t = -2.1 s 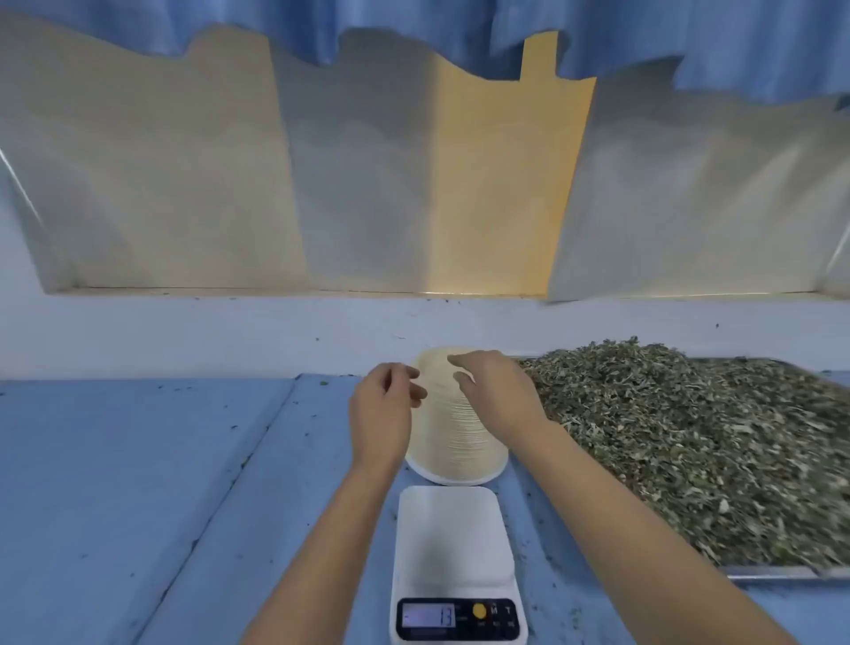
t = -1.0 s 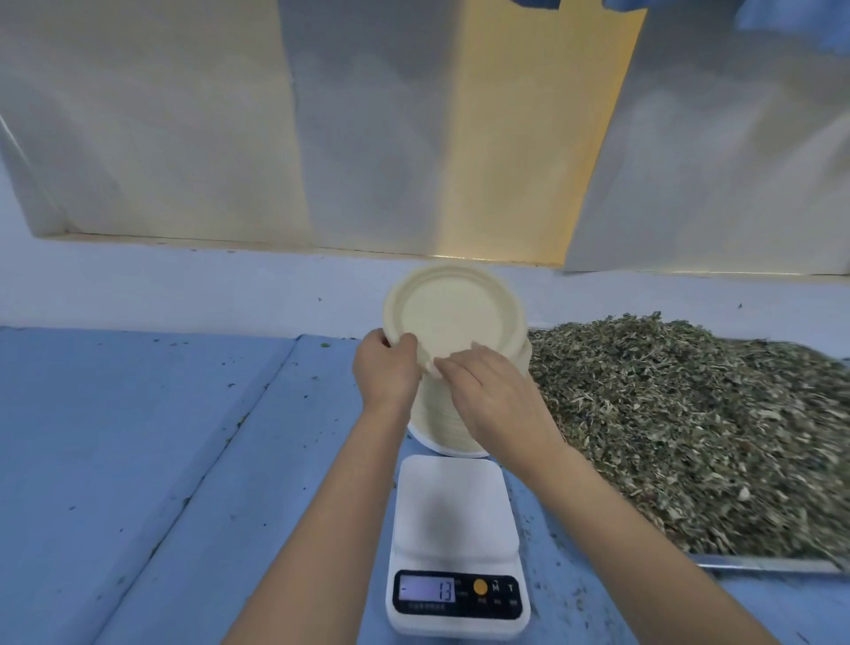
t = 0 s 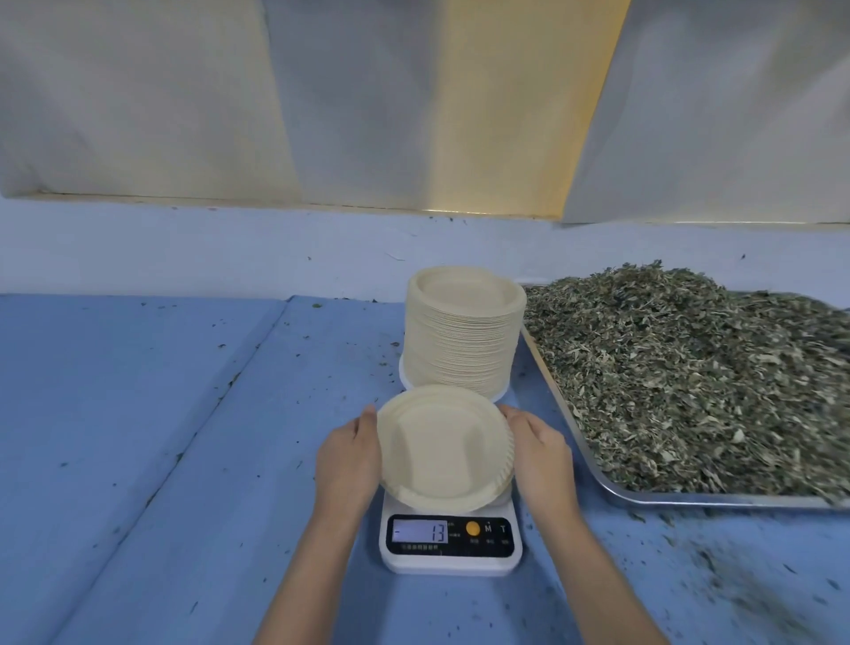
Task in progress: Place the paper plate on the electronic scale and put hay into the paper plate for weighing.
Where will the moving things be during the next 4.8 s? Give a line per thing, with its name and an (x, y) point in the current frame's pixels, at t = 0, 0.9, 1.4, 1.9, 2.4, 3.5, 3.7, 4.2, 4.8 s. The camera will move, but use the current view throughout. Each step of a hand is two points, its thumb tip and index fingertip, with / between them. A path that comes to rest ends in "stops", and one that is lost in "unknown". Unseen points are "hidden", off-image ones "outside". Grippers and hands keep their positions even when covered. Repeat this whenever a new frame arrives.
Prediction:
handful of hay: hidden hidden (617, 433) (616, 431) (624, 422) (545, 354) (481, 369) (430, 412) (438, 426)
left hand: (361, 404)/(372, 443) (525, 404)/(550, 405) (537, 414)/(565, 420) (574, 409)/(585, 406) (575, 395)/(572, 398) (484, 377)/(502, 378) (423, 367)/(451, 371) (379, 349)/(399, 349) (428, 361)/(443, 369)
right hand: (512, 413)/(486, 422) (596, 439)/(617, 410) (609, 448)/(580, 416) (617, 423)/(613, 410) (624, 415)/(623, 399) (547, 340)/(556, 318) (485, 351)/(488, 328) (432, 412)/(416, 391) (435, 425)/(418, 390)

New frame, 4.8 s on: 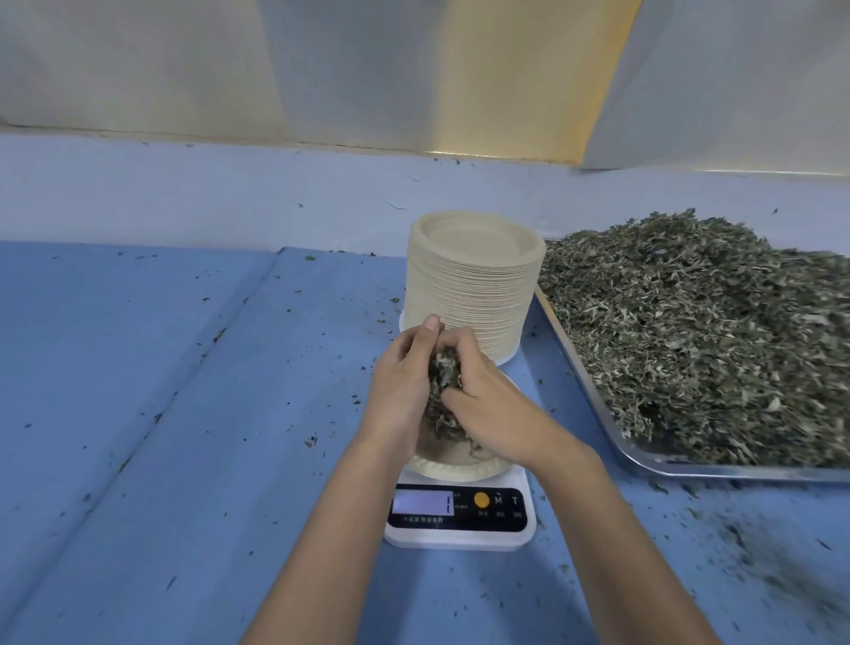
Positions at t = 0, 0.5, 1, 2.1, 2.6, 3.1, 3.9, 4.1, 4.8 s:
handful of hay: (445, 388) (447, 388) (444, 390) (445, 398) (449, 399) (457, 415) stops
left hand: (435, 315)/(452, 324) (420, 331)/(423, 334) (391, 314)/(398, 318) (418, 323)/(425, 325) (401, 333)/(419, 327) (431, 307)/(445, 303) (632, 330)/(643, 334) (663, 324)/(666, 340) (583, 334)/(598, 306)
right hand: (442, 387)/(423, 347) (464, 372)/(445, 352) (462, 367)/(445, 337) (455, 347)/(441, 326) (467, 333)/(466, 321) (478, 324)/(476, 310) (673, 350)/(661, 341) (689, 360)/(664, 354) (606, 338)/(594, 320)

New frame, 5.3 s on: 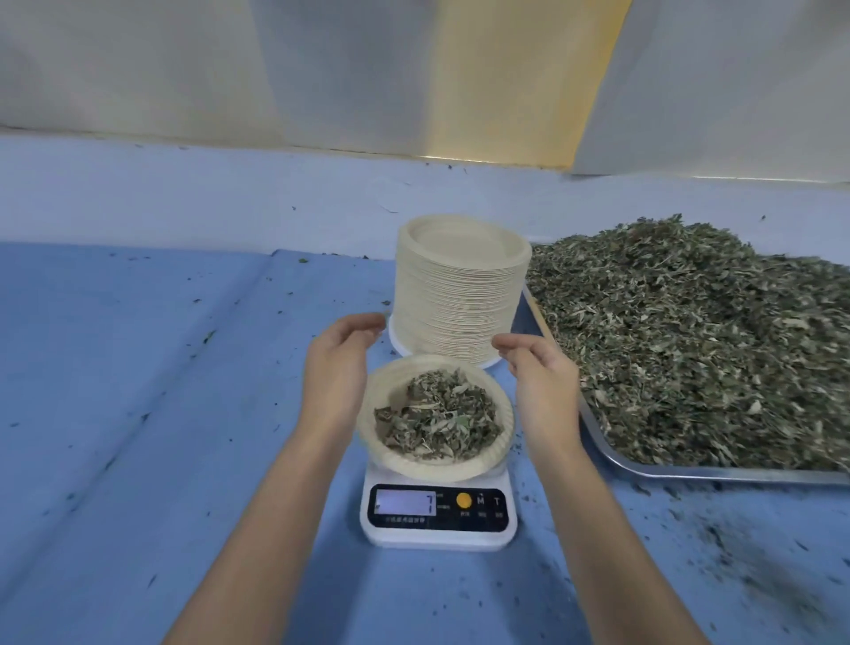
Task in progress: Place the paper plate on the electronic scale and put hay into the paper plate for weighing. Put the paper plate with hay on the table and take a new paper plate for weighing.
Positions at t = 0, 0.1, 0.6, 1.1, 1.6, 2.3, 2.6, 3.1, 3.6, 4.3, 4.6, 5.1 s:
beige paper plate: (436, 416) (436, 416) (437, 417) (357, 376) (281, 335) (328, 283) (334, 266) (337, 260) (341, 259) (347, 262) stops
beige paper plate: (464, 243) (464, 243) (464, 243) (464, 243) (464, 243) (464, 243) (464, 243) (464, 243) (464, 243) (464, 243) (462, 239) (456, 218)
handful of hay: (440, 416) (440, 416) (439, 416) (361, 375) (290, 332) (333, 278) (339, 262) (342, 258) (346, 256) (352, 259) stops
left hand: (368, 335)/(389, 316) (352, 343)/(370, 324) (371, 370)/(379, 351) (296, 356)/(299, 339) (239, 346)/(224, 333) (259, 278)/(251, 291) (260, 270)/(257, 282) (264, 268)/(261, 277) (277, 271)/(277, 272) (350, 295)/(366, 284) (353, 287)/(369, 276) (372, 285)/(390, 274)
right hand: (514, 351)/(493, 336) (513, 357)/(492, 341) (504, 372)/(483, 353) (424, 319)/(403, 308) (317, 358)/(303, 353) (342, 303)/(334, 301) (341, 288)/(335, 279) (316, 286)/(325, 272) (307, 283)/(326, 269) (448, 244)/(446, 252) (451, 253)/(448, 259) (458, 247)/(443, 232)

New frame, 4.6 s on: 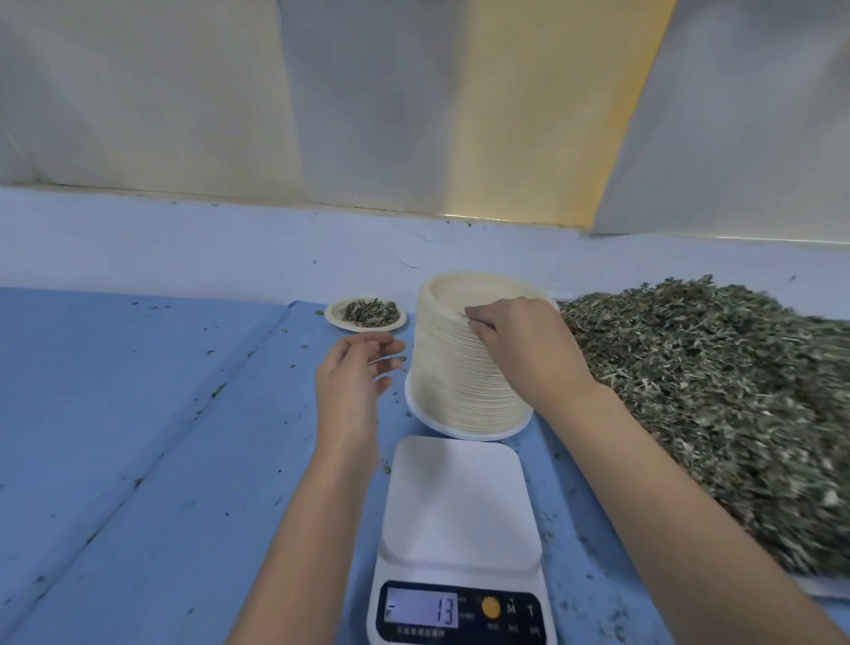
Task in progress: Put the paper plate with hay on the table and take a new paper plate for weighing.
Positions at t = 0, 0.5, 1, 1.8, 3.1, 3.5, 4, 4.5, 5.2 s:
beige paper plate: (486, 298) (481, 278) (435, 353) (459, 497) (467, 522) stops
handful of hay: hidden hidden hidden hidden (664, 489) (667, 497) (654, 430) (473, 404) (446, 430)
left hand: (372, 347)/(390, 337) (392, 346)/(412, 335) (364, 352)/(376, 362) (385, 473)/(385, 504) (609, 419)/(649, 443) (592, 426)/(627, 447) (540, 413)/(558, 417) (445, 359)/(492, 372) (419, 372)/(448, 394)
right hand: (476, 313)/(472, 319) (484, 308)/(467, 291) (475, 351)/(493, 303) (558, 450)/(519, 434) (635, 506)/(651, 480) (643, 482)/(646, 463) (646, 391)/(641, 385) (466, 387)/(471, 363) (427, 414)/(422, 389)

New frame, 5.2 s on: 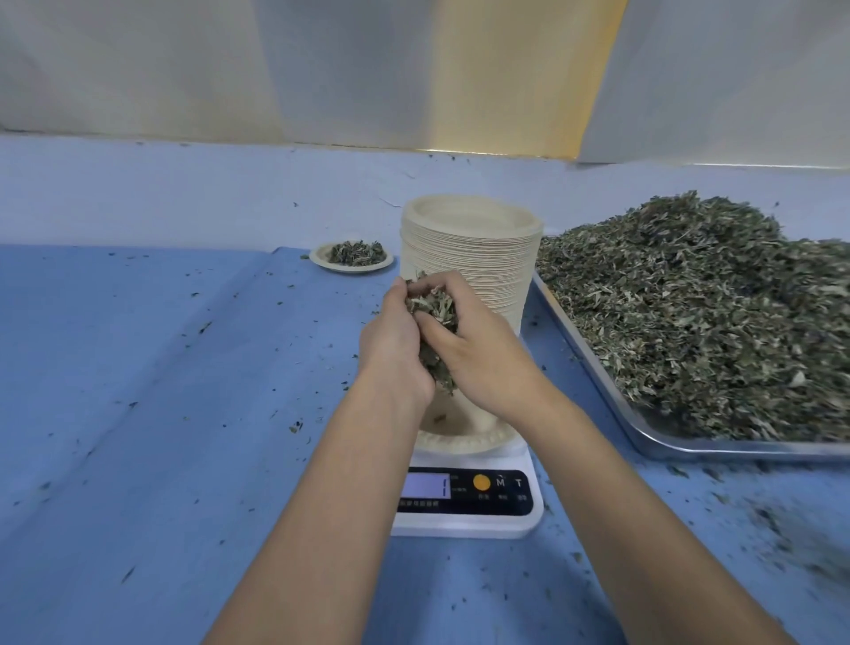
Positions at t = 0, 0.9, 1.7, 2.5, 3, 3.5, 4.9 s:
handful of hay: (433, 330) (431, 352) (434, 366) (430, 368) (444, 369) (445, 380) (456, 385)
left hand: (404, 278)/(434, 298) (369, 284)/(396, 296) (368, 276)/(397, 289) (403, 286)/(421, 286) (409, 291)/(424, 284) (387, 290)/(402, 282) (399, 281)/(424, 282)
right hand: (413, 310)/(407, 288) (452, 314)/(445, 306) (455, 302)/(454, 321) (404, 327)/(399, 290) (437, 312)/(436, 298) (450, 306)/(453, 307) (463, 292)/(449, 290)

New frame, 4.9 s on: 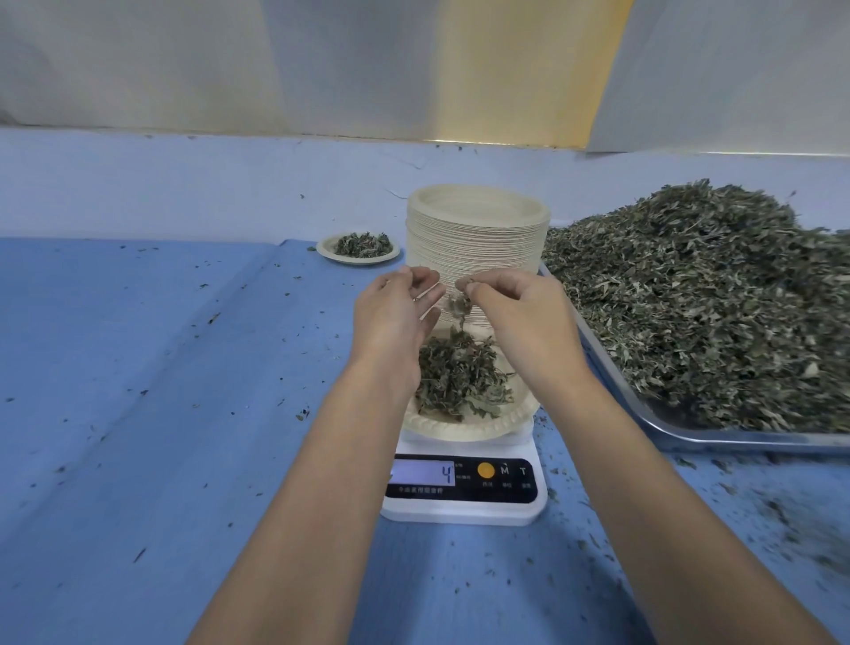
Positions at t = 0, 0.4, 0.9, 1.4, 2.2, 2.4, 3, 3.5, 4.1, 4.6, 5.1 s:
small handful of hay: hidden hidden hidden (625, 327) (639, 332) (643, 325) (662, 333) (611, 296) (468, 293) (461, 298) (449, 299)
left hand: (404, 270)/(429, 271) (413, 270)/(434, 268) (447, 234)/(475, 251) (486, 271)/(471, 249) (461, 228)/(492, 248) (448, 219)/(491, 242) (521, 228)/(569, 259) (476, 234)/(515, 253) (448, 265)/(465, 251) (446, 290)/(465, 267) (429, 279)/(445, 257)
right hand: (469, 281)/(455, 279) (464, 281)/(451, 281) (484, 276)/(473, 275) (621, 327)/(613, 309) (642, 337)/(628, 317) (640, 327)/(637, 316) (663, 320)/(658, 316) (611, 282)/(615, 279) (461, 286)/(459, 287) (469, 290)/(458, 273) (463, 298)/(461, 291)

